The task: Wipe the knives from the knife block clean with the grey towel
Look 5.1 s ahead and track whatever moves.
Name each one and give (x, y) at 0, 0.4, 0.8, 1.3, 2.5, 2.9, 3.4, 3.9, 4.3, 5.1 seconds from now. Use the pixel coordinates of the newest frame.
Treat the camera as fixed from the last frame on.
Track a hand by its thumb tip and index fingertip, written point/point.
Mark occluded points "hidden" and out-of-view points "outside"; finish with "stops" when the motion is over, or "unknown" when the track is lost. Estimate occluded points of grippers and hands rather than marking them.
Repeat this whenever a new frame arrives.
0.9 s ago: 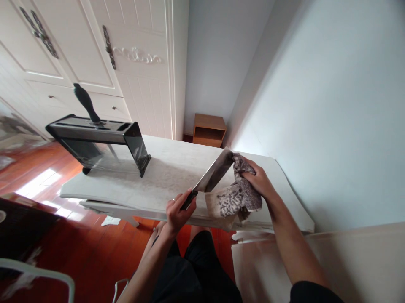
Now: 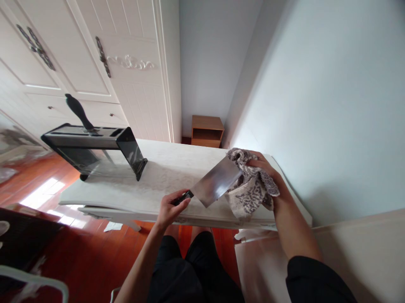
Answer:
steel cleaver with black handle: (212, 184) (213, 186) (209, 181) (204, 174) (188, 165) (187, 163) (192, 166) (188, 177) (190, 174) (192, 169)
grey patterned towel: (249, 187) (253, 193) (253, 198) (225, 193) hidden hidden (209, 205) (203, 198) (205, 194) (207, 215)
left hand: (189, 199)/(189, 192) (190, 199)/(190, 192) (189, 193)/(189, 188) (186, 189)/(186, 184) (179, 192)/(180, 184) (179, 190)/(186, 182) (183, 191)/(191, 189) (187, 196)/(188, 197) (187, 202)/(193, 195) (181, 208)/(186, 199)
right hand: (244, 163)/(237, 155) (247, 168)/(239, 161) (251, 171)/(243, 165) (231, 172)/(231, 170) unknown

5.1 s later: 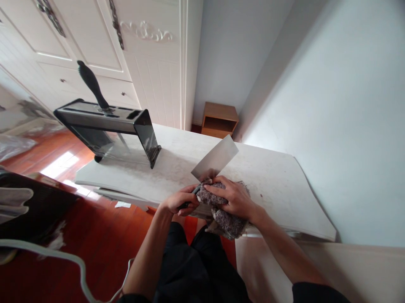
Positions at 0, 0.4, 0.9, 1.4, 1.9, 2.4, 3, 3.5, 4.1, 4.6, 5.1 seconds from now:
steel cleaver with black handle: (211, 163) (208, 159) (199, 152) (209, 145) (224, 148) (219, 143) (226, 149) (219, 145) stops
grey patterned towel: (224, 215) (221, 217) (227, 205) (224, 199) (224, 202) (224, 202) (224, 202) (225, 203) (224, 204) (225, 206) (226, 202)
left hand: (198, 204)/(202, 194) (198, 200)/(202, 191) (198, 177)/(203, 177) (202, 171)/(198, 163) (205, 179)/(207, 165) (204, 175)/(201, 164) (206, 178)/(207, 167) (209, 174)/(203, 168) (208, 174)/(208, 172) (206, 169)/(208, 168) (212, 170)/(208, 174)
right hand: (218, 201)/(203, 186) (215, 199)/(201, 185) (230, 180)/(224, 169) (224, 184)/(221, 170) (215, 183)/(211, 165) (217, 183)/(215, 167) (216, 184)/(214, 170) (218, 185)/(215, 171) (215, 186)/(213, 172) (214, 190)/(209, 177) (223, 180)/(223, 167)

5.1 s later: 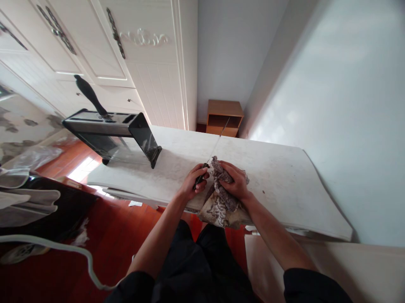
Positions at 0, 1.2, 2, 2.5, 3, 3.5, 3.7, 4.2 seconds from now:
steel cleaver with black handle: (216, 145) (193, 147) (182, 144) (182, 143) (189, 141) (204, 140) (198, 139) (196, 140)
grey patterned towel: (222, 199) (220, 198) (220, 203) (225, 207) (224, 205) (220, 198) (220, 200) (223, 206)
left hand: (207, 168)/(205, 172) (206, 168)/(207, 165) (201, 164)/(199, 158) (196, 158)/(197, 153) (203, 162)/(203, 158) (213, 168)/(213, 165) (208, 164)/(209, 160) (198, 159)/(201, 160)
right hand: (220, 177)/(218, 164) (219, 177)/(222, 159) (211, 184)/(199, 172) (210, 193)/(201, 187) (211, 186)/(205, 174) (217, 176)/(213, 162) (213, 181)/(207, 171) (209, 191)/(200, 185)

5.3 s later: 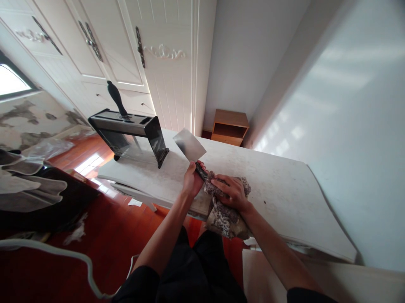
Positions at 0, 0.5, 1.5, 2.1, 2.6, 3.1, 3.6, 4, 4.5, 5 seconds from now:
steel cleaver with black handle: (192, 149) (199, 147) (214, 150) (218, 151) (215, 150) (207, 146) (207, 145) (218, 151) (215, 148) (214, 151)
grey patterned towel: (224, 210) (224, 209) (223, 207) (225, 209) (225, 208) (227, 211) (231, 213) (230, 211) (230, 214) (235, 216)
left hand: (195, 160)/(200, 163) (200, 159)/(205, 162) (204, 162)/(218, 165) (206, 163)/(217, 169) (211, 167)/(213, 169) (204, 162)/(211, 165) (203, 161)/(209, 167) (213, 165)/(217, 170) (208, 162)/(214, 167) (207, 162)/(213, 170)
right hand: (216, 192)/(210, 183) (217, 194)/(211, 184) (217, 182)/(211, 168) (220, 188)/(209, 178) (219, 187)/(210, 174) (219, 193)/(209, 183) (219, 195)/(212, 187) (224, 192)/(221, 177) (217, 200)/(212, 192) (222, 201)/(216, 196)

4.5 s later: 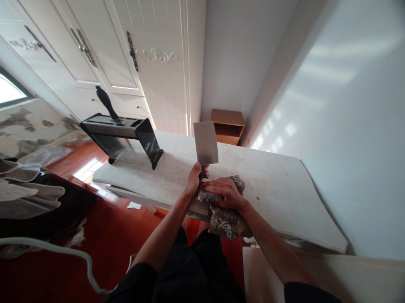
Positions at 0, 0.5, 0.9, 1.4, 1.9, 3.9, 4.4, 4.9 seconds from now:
steel cleaver with black handle: (206, 147) (205, 150) (210, 155) (211, 157) (210, 158) hidden outside outside
grey patterned towel: (223, 211) (228, 213) (230, 205) (232, 186) (223, 182) stops
left hand: (199, 161)/(207, 166) (199, 161)/(206, 169) (202, 163)/(208, 174) (208, 169)/(207, 176) (206, 172)/(205, 176) outside outside (15, 49)/(16, 46)
right hand: (210, 197)/(204, 190) (215, 198)/(209, 194) (226, 181)/(221, 173) (235, 163)/(234, 154) (226, 159)/(233, 147) (227, 177)/(230, 160) unknown

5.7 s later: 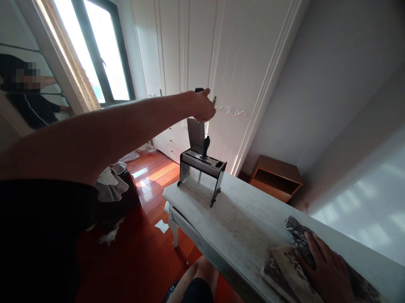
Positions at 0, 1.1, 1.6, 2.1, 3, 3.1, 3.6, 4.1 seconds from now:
steel cleaver with black handle: (196, 133) (202, 168) (199, 174) stops
honing steel with black handle: (204, 153) (204, 153) (204, 153) (204, 154) (204, 148) (205, 144) (207, 123) (240, 106)
left hand: (198, 121)/(200, 122) (200, 149)/(204, 142) (198, 148)/(203, 144) (201, 149)/(207, 147) (204, 147)/(205, 144) (204, 144)/(205, 141) (212, 98)/(212, 96) (223, 67)/(221, 69)

